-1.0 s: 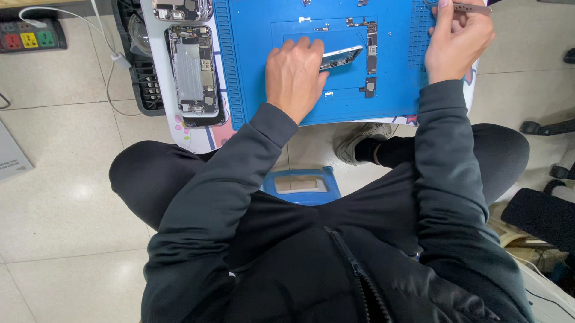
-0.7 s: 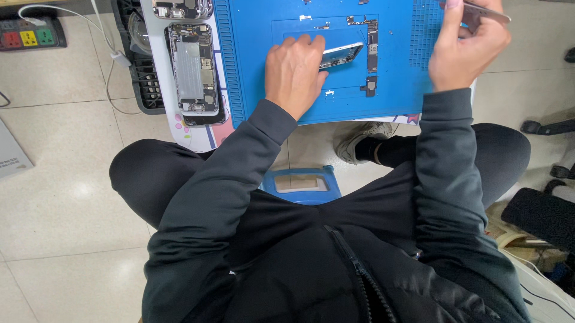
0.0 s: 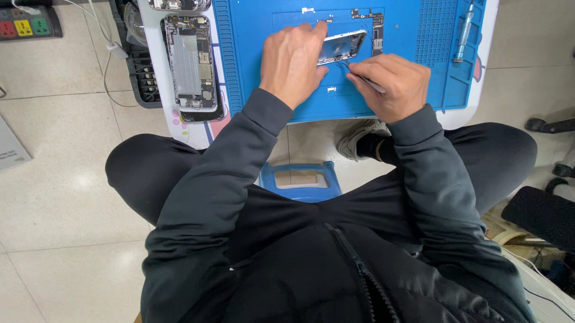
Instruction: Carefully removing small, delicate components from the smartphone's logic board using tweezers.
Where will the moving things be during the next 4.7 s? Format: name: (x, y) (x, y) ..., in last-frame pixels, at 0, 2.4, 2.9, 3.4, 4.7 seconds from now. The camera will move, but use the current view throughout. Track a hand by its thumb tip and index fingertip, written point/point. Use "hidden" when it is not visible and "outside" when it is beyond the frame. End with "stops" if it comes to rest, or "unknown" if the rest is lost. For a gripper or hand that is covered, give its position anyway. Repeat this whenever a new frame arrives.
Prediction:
curved metal tweezers: (365, 80) hidden hidden hidden (378, 60)
left hand: (326, 65)/(320, 33) (311, 53)/(320, 70) (306, 53)/(317, 68) (320, 53)/(323, 30) (322, 68)/(317, 53)

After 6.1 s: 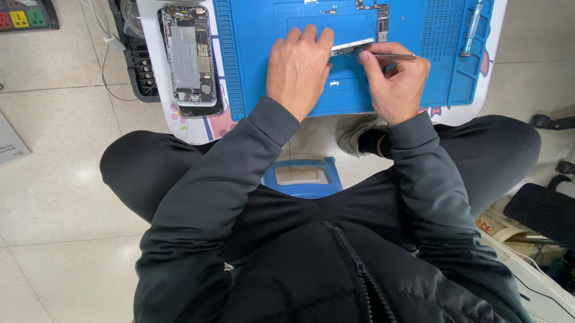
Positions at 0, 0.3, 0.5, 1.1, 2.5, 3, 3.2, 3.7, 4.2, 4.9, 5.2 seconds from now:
silver phone housing: (344, 49) (344, 50) (344, 50) (344, 49) hidden hidden hidden (343, 44) (340, 43) (341, 18) (349, 12)
curved metal tweezers: (387, 57) (387, 56) (386, 56) (378, 61) hidden hidden hidden hidden (423, 48) (420, 52) (420, 54)
left hand: (326, 63)/(321, 48) (327, 63)/(322, 48) (327, 62)/(322, 48) (327, 61)/(321, 47) (313, 50)/(324, 70) (315, 45)/(324, 57) (311, 46)/(323, 53) (313, 43)/(320, 37) (323, 47)/(317, 41) (334, 33)/(319, 37) (350, 17)/(363, 5)

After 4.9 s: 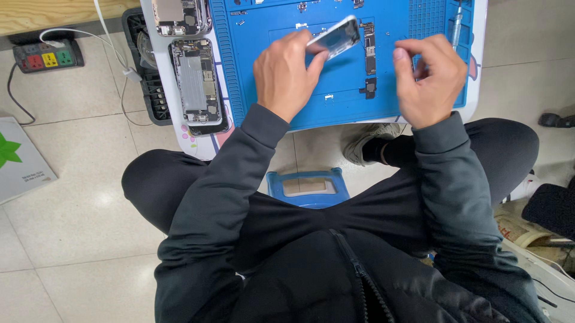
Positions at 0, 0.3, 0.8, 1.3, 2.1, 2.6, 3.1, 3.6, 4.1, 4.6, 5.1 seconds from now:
silver phone housing: (331, 40) (336, 35) (333, 41) (327, 60) (329, 59) (330, 59) (325, 60) (313, 58) (313, 59) stops
blue precision screwdriver: (457, 27) (457, 27) (457, 27) (457, 27) (455, 27) (461, 8) (350, 52) (329, 52) (330, 51) (311, 46) (309, 43)
left hand: (326, 54)/(312, 58) (336, 40)/(348, 28) (309, 49)/(295, 22) (297, 66)/(301, 59) (299, 66)/(298, 63) stops
right hand: (398, 51)/(396, 46) (342, 85)/(343, 75) (367, 37)/(366, 37) (350, 51)/(348, 46) (448, 35)/(461, 38) (453, 21)/(465, 24) (349, 46)/(351, 49) (317, 49)/(326, 52) (317, 48)/(327, 52) (313, 36)/(317, 40) (311, 38)/(315, 36)

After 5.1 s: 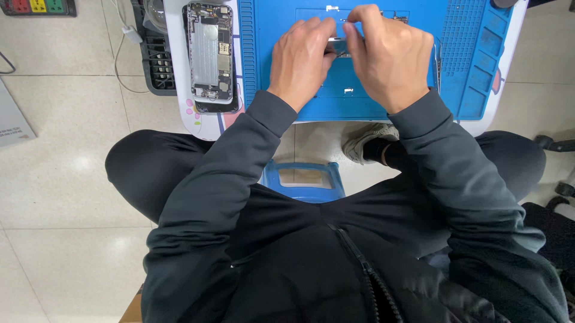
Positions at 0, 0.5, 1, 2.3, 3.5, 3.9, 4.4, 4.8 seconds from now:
left hand: (327, 51)/(325, 46) (328, 52)/(325, 45) (330, 53)/(329, 43) (329, 53)/(327, 43) (330, 50)/(328, 43) (330, 51)/(328, 43) (332, 57)/(328, 44) (339, 59)/(329, 43)
right hand: (351, 23)/(356, 22) (347, 30)/(356, 23) (355, 32)/(351, 25) (354, 32)/(356, 27) (361, 41)/(367, 37) (363, 41)/(369, 38) (358, 49)/(366, 47) (357, 48)/(364, 52)

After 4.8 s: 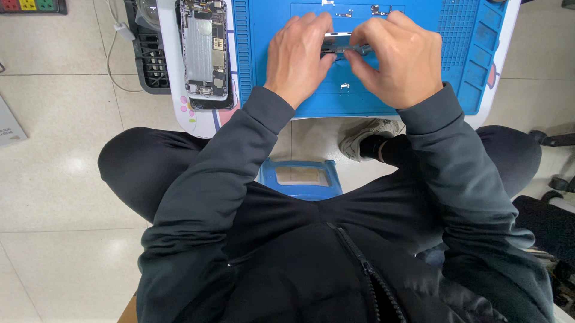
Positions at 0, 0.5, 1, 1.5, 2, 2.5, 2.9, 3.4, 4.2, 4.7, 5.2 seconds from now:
silver phone housing: (341, 41) (340, 42) (339, 43) (339, 43) (342, 42) (357, 41) stops
curved metal tweezers: hidden hidden hidden hidden hidden (439, 70) (439, 70) (439, 70) (439, 70) (448, 53) (402, 78)
blue precision screwdriver: hidden hidden hidden hidden hidden (461, 32) (535, 22) (536, 21) (501, 36) stops
left hand: (333, 54)/(323, 38) (332, 55)/(323, 39) (331, 55)/(323, 39) (335, 53)/(325, 40) (334, 52)/(324, 40) (334, 54)/(325, 41) (338, 53)/(326, 38) (323, 48)/(323, 38) (327, 46)/(324, 40) (329, 45)/(324, 37) (307, 48)/(326, 36)
right hand: (351, 43)/(359, 47) (347, 45)/(357, 51) (348, 44)/(359, 52) (346, 46)/(357, 53) (354, 47)/(362, 48) (426, 25)/(438, 25) (515, 12)/(528, 14) (513, 31)/(521, 22) (453, 35)/(461, 39) (449, 41)/(461, 30) (385, 69)/(393, 58)

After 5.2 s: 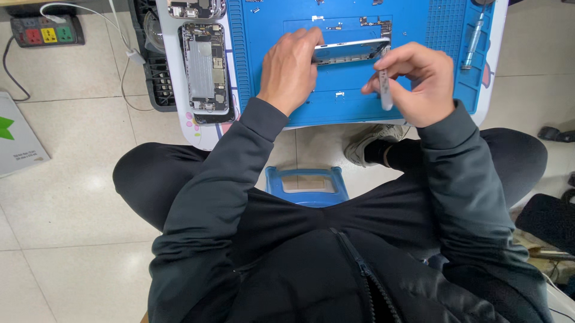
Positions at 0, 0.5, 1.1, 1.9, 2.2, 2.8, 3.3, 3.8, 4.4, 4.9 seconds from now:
curved metal tweezers: (384, 83) (370, 68) (361, 69) (357, 68) (358, 68) (420, 36) (473, 10) (473, 10) (454, 34) (459, 42)
right hand: (372, 75)/(379, 65) (353, 74)/(356, 62) (347, 74)/(347, 66) (344, 73)/(345, 65) (344, 72)/(345, 67) outside outside/(455, 5) (453, 0)/outside (439, 32)/(443, 29) (459, 50)/(453, 35)

